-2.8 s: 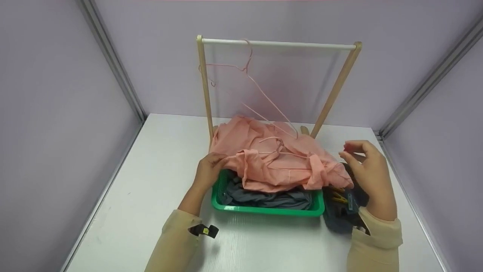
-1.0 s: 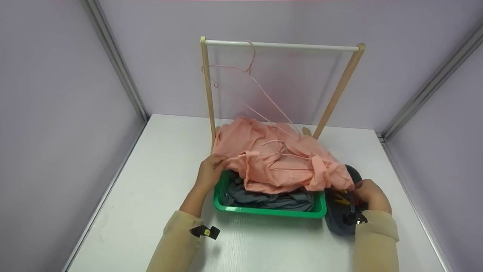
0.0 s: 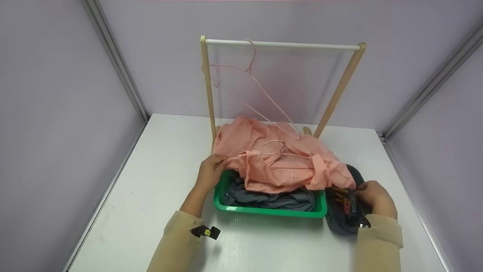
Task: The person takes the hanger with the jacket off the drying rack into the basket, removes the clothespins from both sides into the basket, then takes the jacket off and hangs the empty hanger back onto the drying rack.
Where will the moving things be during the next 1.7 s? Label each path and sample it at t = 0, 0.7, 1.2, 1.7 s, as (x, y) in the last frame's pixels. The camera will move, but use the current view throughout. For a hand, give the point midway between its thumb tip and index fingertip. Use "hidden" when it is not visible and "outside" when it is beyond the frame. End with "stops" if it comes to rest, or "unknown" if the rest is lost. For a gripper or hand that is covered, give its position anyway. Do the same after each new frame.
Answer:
right hand: (357, 193) (370, 165) (350, 154) unknown

